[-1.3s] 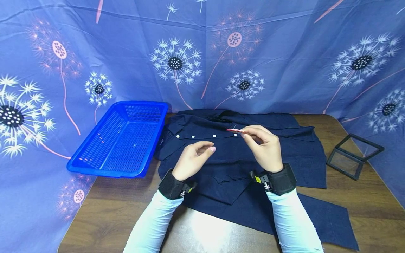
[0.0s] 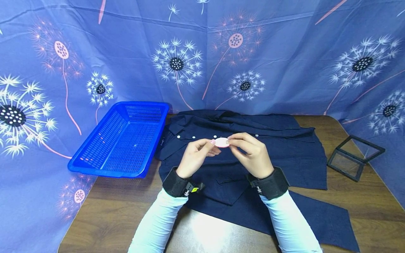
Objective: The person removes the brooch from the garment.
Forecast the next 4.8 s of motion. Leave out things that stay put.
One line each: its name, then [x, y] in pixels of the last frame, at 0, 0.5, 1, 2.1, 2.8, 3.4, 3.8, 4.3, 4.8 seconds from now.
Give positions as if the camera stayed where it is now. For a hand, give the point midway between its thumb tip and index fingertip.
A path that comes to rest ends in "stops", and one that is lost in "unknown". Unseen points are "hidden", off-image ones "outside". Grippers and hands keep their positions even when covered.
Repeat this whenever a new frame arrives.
round red brooch: [222, 143] [219, 144] [219, 144] [223, 149] stops
left hand: [220, 145] [217, 146] [217, 147] [220, 152] stops

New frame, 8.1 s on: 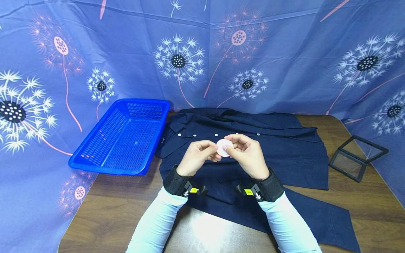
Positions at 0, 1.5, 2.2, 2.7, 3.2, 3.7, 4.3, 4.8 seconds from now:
round red brooch: [224, 148] [224, 147] [221, 145] [220, 144] [221, 145] [220, 148] [225, 146] [244, 138]
left hand: [222, 150] [222, 149] [218, 148] [216, 147] [217, 148] [217, 150] [217, 150] [209, 144]
right hand: [229, 144] [228, 143] [233, 139] [236, 144] [232, 147] [232, 152] [237, 149] [257, 142]

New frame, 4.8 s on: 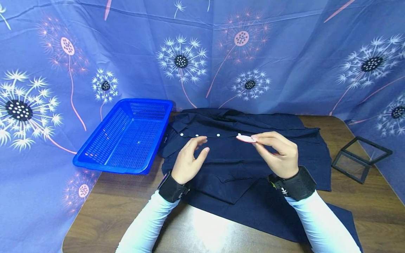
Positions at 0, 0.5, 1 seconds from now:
round red brooch: [246, 138] [281, 133] [316, 131]
left hand: [211, 144] [203, 147] [199, 159]
right hand: [259, 142] [293, 136] [331, 134]

